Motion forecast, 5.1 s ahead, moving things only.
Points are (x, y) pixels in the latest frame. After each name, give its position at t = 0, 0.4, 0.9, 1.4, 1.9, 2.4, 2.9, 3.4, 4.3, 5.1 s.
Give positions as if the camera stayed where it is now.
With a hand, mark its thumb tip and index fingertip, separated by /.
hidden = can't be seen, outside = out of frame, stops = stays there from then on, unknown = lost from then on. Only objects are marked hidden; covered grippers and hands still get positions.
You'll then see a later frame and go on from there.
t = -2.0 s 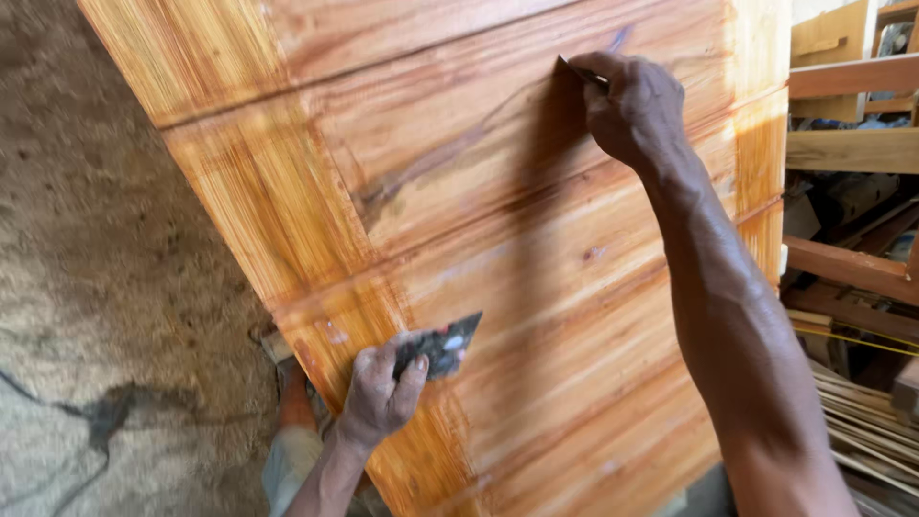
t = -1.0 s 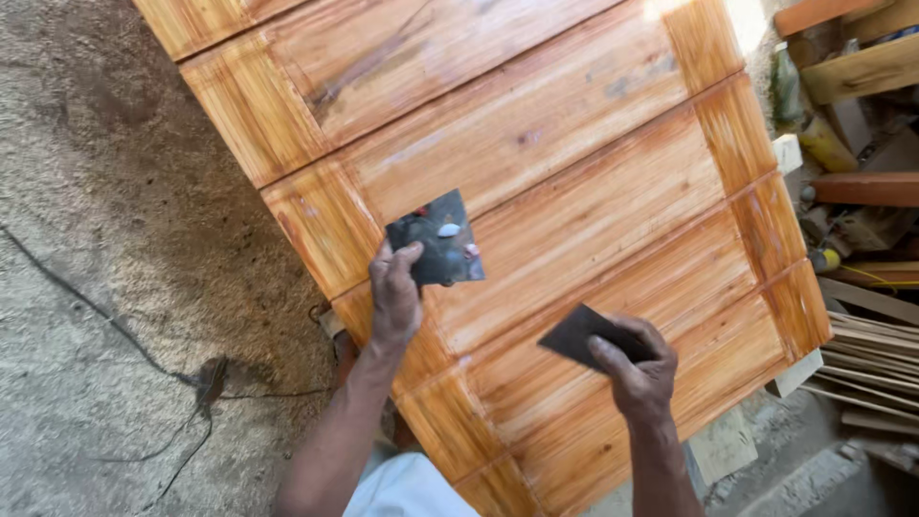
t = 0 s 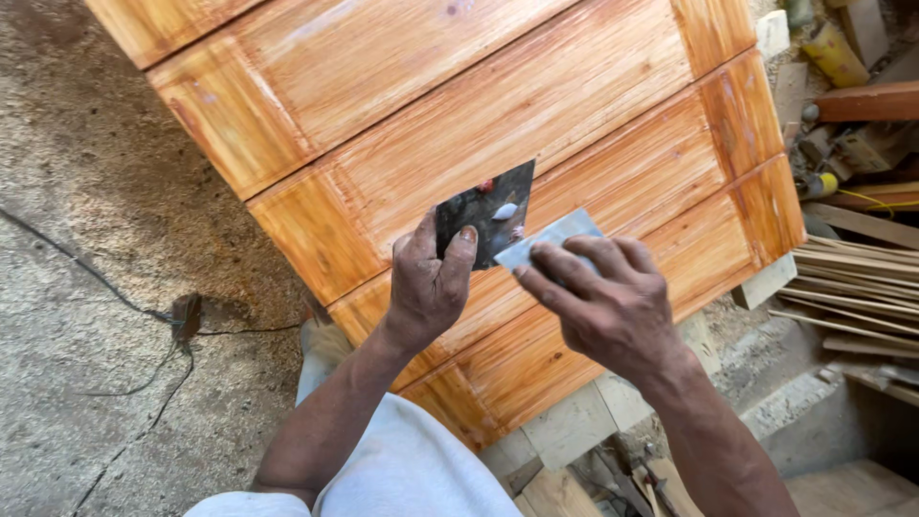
dark metal plate with putty dabs: (484, 217) (467, 182) (499, 171) (497, 164) (499, 169) (501, 170) (501, 175) (502, 181) (502, 173) (515, 174)
gray metal putty scraper: (550, 246) (612, 135) outside outside outside outside outside outside hidden (573, 207)
left hand: (466, 231)/(477, 202) (450, 183)/(462, 162) (486, 177)/(498, 158) (488, 175)/(494, 157) (487, 176)/(496, 158) (488, 180)/(497, 163) (487, 181)/(495, 163) (488, 192)/(496, 172) (488, 183)/(498, 168) (498, 183)/(508, 163)
right hand: (546, 279)/(522, 268) (624, 144)/(613, 138) outside outside outside outside outside outside unknown

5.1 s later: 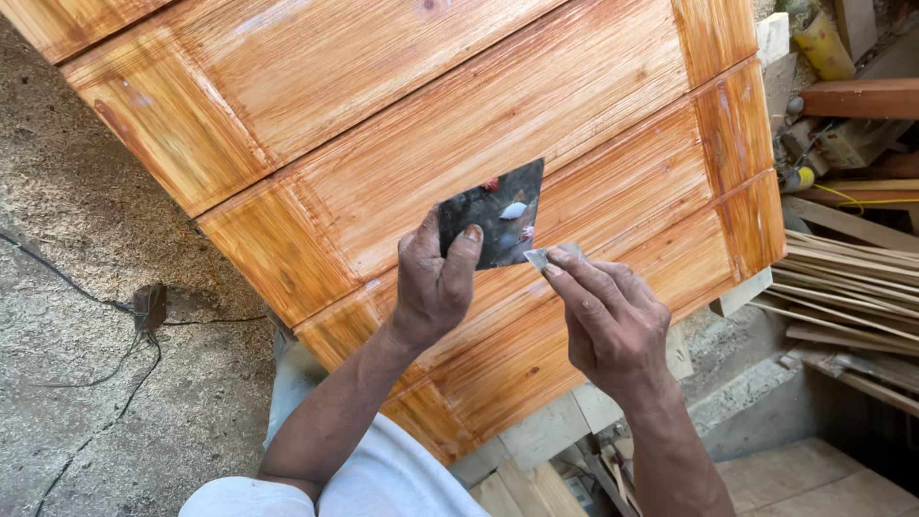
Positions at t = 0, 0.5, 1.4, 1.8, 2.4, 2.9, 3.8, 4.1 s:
dark metal plate with putty dabs: (491, 218) (516, 235) (444, 213) (446, 217) (447, 204) (446, 203) (442, 194) (442, 210)
gray metal putty scraper: (553, 258) (552, 265) outside outside (590, 28) (559, 26) (508, 86) (614, 35)
left hand: (472, 230)/(484, 205) (492, 250)/(502, 216) (432, 218)/(438, 201) (432, 226)/(436, 207) (433, 213)/(440, 193) (435, 216)/(441, 197) (431, 202)/(440, 181) (432, 208)/(442, 188)
right hand: (571, 289)/(562, 274) (562, 293)/(538, 277) (665, 14)/(647, 14) (643, 19)/(622, 24) (591, 45)/(571, 49) (561, 57)/(543, 58) (523, 89)/(491, 87) (623, 17)/outside

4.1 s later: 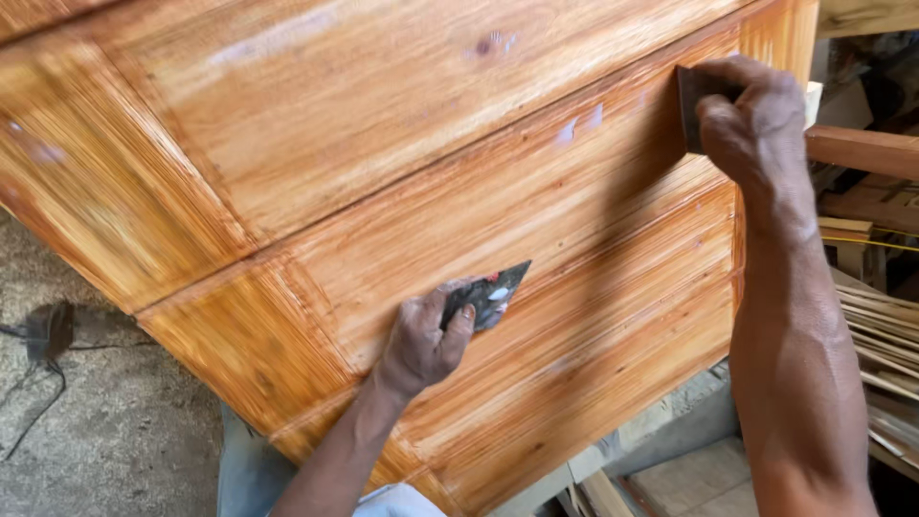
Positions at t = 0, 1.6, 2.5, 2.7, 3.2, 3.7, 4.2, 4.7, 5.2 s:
dark metal plate with putty dabs: (482, 299) (279, 349) (32, 391) (124, 407) (388, 515) (404, 505) outside outside outside
gray metal putty scraper: (704, 108) (716, 101) (301, 499) outside outside outside outside outside outside
left hand: (470, 295)/(483, 269) (251, 351)/(282, 324) outside/(26, 325) (59, 439)/(107, 357) outside/(398, 484) outside/(409, 495) outside/(463, 515) outside outside
right hand: (721, 90)/(701, 59) (688, 72)/(688, 50) (307, 493)/(318, 460) outside/(372, 473) outside outside outside outside outside

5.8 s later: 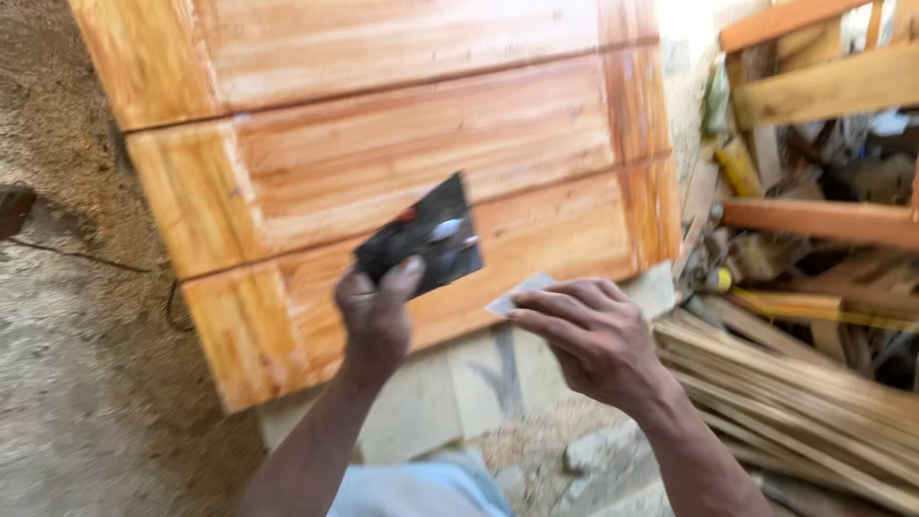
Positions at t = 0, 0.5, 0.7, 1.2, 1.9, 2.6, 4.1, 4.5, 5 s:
dark metal plate with putty dabs: (424, 241) (362, 156) (362, 163) (368, 160) (453, 142) (457, 139) (467, 143) (467, 142) (462, 156)
gray metal putty scraper: (520, 296) (612, 29) (580, 8) (574, 5) outside outside outside outside (642, 6)
left hand: (407, 266)/(415, 227) (351, 178)/(354, 164) (354, 178)/(354, 172) (359, 174)/(360, 165) (443, 150)/(446, 143) (452, 149)/(454, 150) (462, 148)/(461, 143) (462, 147)/(459, 145) (456, 160)/(450, 153)
right hand: (549, 332)/(528, 320) (625, 32)/(610, 28) (595, 0)/(577, 5) (587, 8)/(568, 7) outside outside outside outside (656, 30)/(622, 25)

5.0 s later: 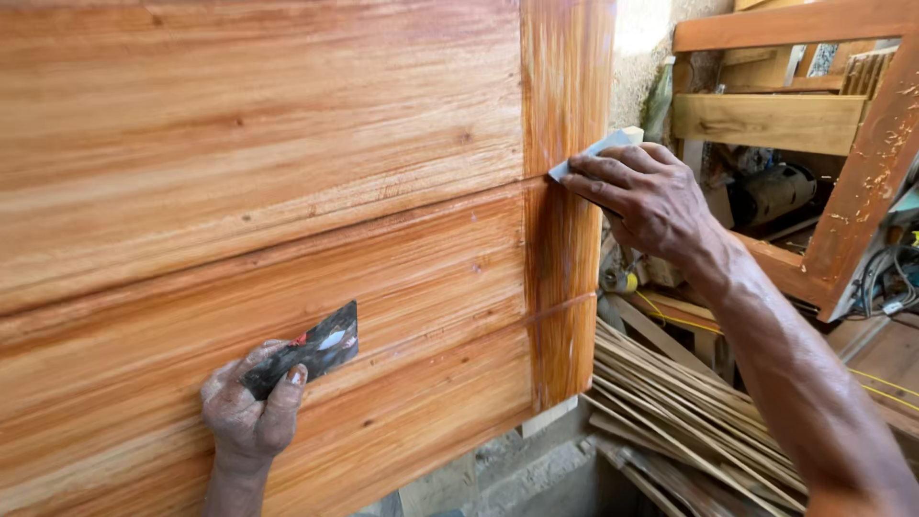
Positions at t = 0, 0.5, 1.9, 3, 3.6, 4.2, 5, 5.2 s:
dark metal plate with putty dabs: (306, 353) (304, 347) (377, 391) outside outside outside outside outside
gray metal putty scraper: (592, 157) (570, 114) (535, 412) outside outside outside (369, 396) (375, 393)
left hand: (294, 367)/(288, 346) (290, 352)/(284, 334) (347, 425)/(353, 382) outside outside outside outside outside
right hand: (604, 195)/(560, 176) (601, 111)/(572, 108) (525, 407)/(530, 387) outside outside outside (398, 413)/(366, 402) (385, 411)/(354, 400)

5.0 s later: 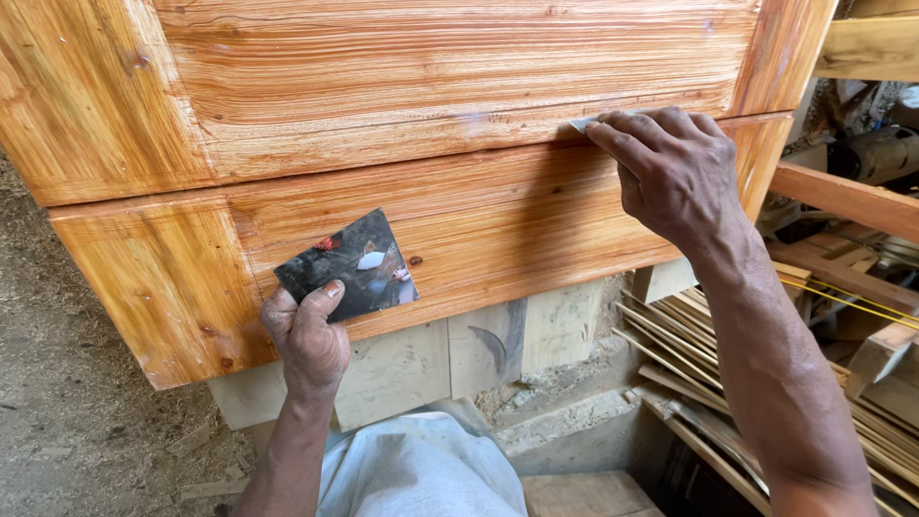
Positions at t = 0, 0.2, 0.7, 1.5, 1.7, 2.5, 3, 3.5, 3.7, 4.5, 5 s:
dark metal plate with putty dabs: (349, 269) (353, 273) (356, 267) (354, 266) (357, 267) (339, 267) (338, 254) (341, 267) (342, 270) (352, 259) (310, 311)
gray metal putty scraper: (595, 125) (605, 117) (599, 120) (550, 113) (581, 130) (658, 93) (692, 91) (702, 100) (705, 96) (698, 123) (527, 261)
left hand: (328, 292)/(331, 285) (337, 298)/(338, 289) (338, 290)/(341, 281) (339, 285)/(343, 270) (336, 287)/(342, 273) (324, 284)/(321, 263) (322, 283)/(322, 268) (324, 298)/(320, 271) (324, 300)/(319, 279) (343, 279)/(346, 257) (290, 324)/(308, 303)
right hand: (622, 147)/(593, 129) (607, 145)/(580, 125) (608, 148)/(575, 129) (576, 140)/(545, 111) (583, 156)/(541, 135) (661, 125)/(629, 106) (687, 133)/(657, 117) (716, 128)/(687, 114) (700, 139)/(674, 121) (708, 127)/(685, 110) (539, 251)/(543, 233)

